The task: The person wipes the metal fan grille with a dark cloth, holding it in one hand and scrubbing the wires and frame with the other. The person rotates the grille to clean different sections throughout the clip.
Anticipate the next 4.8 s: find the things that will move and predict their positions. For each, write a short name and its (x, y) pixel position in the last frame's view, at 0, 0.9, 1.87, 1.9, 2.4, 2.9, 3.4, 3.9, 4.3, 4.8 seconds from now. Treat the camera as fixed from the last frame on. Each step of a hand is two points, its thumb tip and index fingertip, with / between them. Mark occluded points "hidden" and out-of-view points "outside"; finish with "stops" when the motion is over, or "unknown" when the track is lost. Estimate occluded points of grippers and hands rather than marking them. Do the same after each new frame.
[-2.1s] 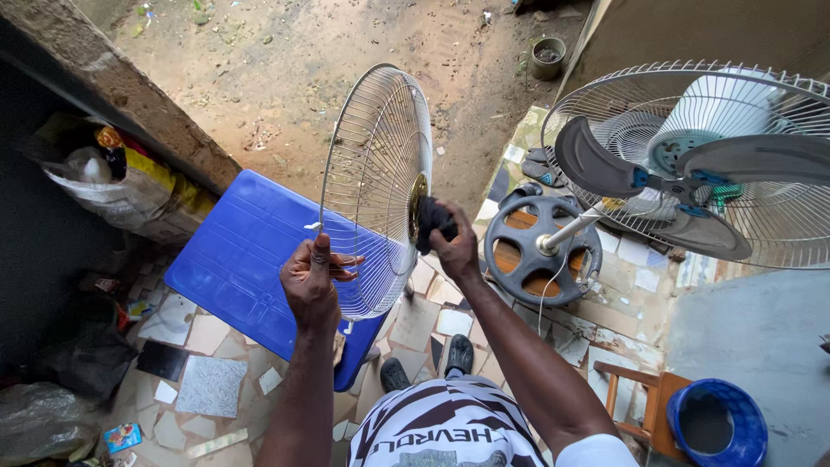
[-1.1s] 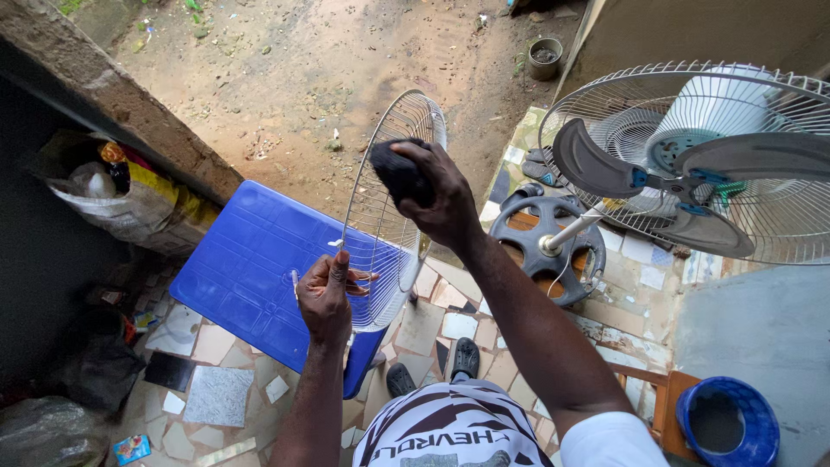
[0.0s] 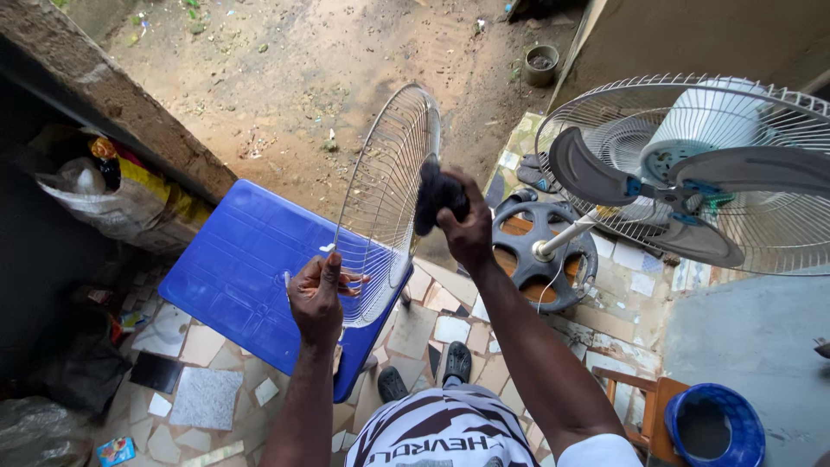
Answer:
white wire fan grille: (388, 208) (382, 211) (407, 223) (406, 224) (403, 210) (411, 234) (398, 218) (403, 218) (397, 216) (398, 214)
dark cloth: (438, 197) (419, 206) (436, 212) (435, 213) (410, 241) (389, 222) (434, 237) (406, 233) (430, 233) (411, 215)
left hand: (334, 254)/(342, 276) (344, 268)/(354, 284) (328, 281)/(376, 291) (328, 281)/(377, 289) (358, 239)/(373, 250) (357, 245)/(371, 260) (343, 242)/(360, 262) (344, 242)/(361, 260) (340, 243)/(357, 263) (330, 239)/(348, 261)
right hand: (440, 213)/(443, 174) (429, 177)/(423, 173) (436, 170)/(436, 169) (436, 170)/(436, 169) (404, 211)/(413, 200) (386, 231)/(397, 200) (428, 234)/(435, 215) (401, 240)/(399, 208) (429, 237)/(432, 211) (406, 221)/(410, 193)

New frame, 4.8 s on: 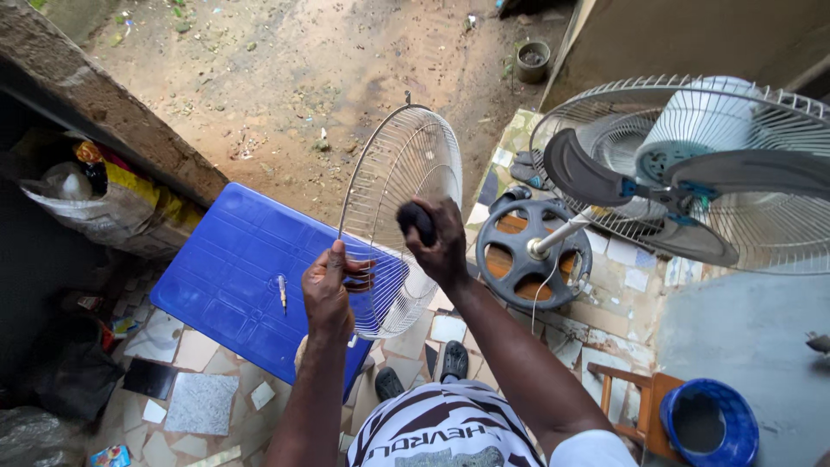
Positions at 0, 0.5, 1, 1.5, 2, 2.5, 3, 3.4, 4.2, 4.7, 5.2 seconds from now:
dark cloth: (415, 222) (407, 219) (402, 217) (395, 226) (412, 199) (426, 207) (429, 221) (426, 177) (444, 223) (467, 214) (458, 218)
left hand: (335, 245)/(353, 267) (326, 250)/(343, 269) (331, 253)/(345, 274) (325, 251)/(341, 272) (325, 254)/(343, 273) (328, 253)/(343, 273) (340, 254)/(356, 273) (343, 254)/(358, 272) (327, 265)/(345, 282) (345, 272)/(356, 289) (353, 272)/(366, 287)
right hand: (410, 228)/(414, 200) (404, 226)/(410, 198) (411, 233)/(416, 201) (407, 249)/(399, 216) (411, 224)/(412, 187) (421, 220)/(421, 187) (427, 234)/(429, 209) (422, 193)/(427, 156) (446, 213)/(451, 167) (471, 194)/(458, 164) (461, 194)/(448, 178)

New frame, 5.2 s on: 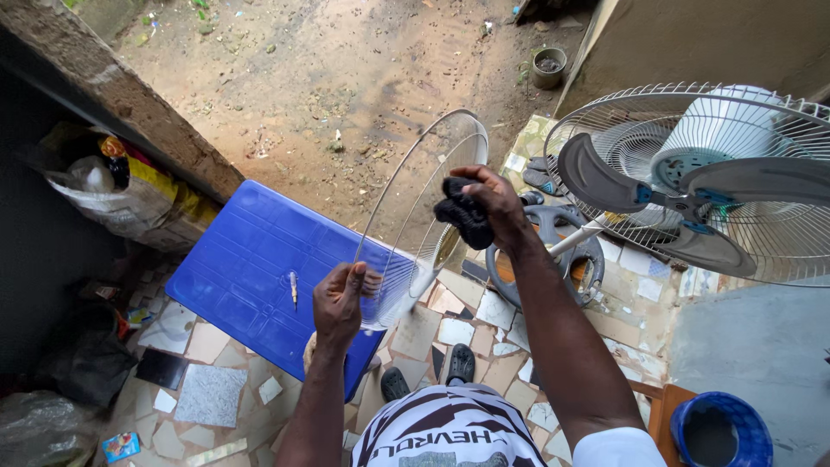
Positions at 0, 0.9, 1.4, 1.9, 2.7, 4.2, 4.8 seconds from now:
white wire fan grille: (421, 218) (419, 219) (420, 220) (397, 215) (429, 239) (395, 216) (391, 197)
dark cloth: (463, 213) (448, 221) (383, 229) (439, 240) (424, 177) (433, 220) (436, 212)
left hand: (359, 265)/(371, 280) (366, 244)/(377, 267) (362, 250)/(375, 267) (338, 245)/(356, 264) (373, 257)/(386, 277) (343, 244)/(359, 264) (321, 246)/(339, 264)
right hand: (466, 188)/(453, 173) (449, 200)/(444, 180) (375, 256)/(375, 221) (437, 248)/(437, 224) (420, 184)/(424, 161) (423, 232)/(423, 207) (437, 229)/(435, 204)

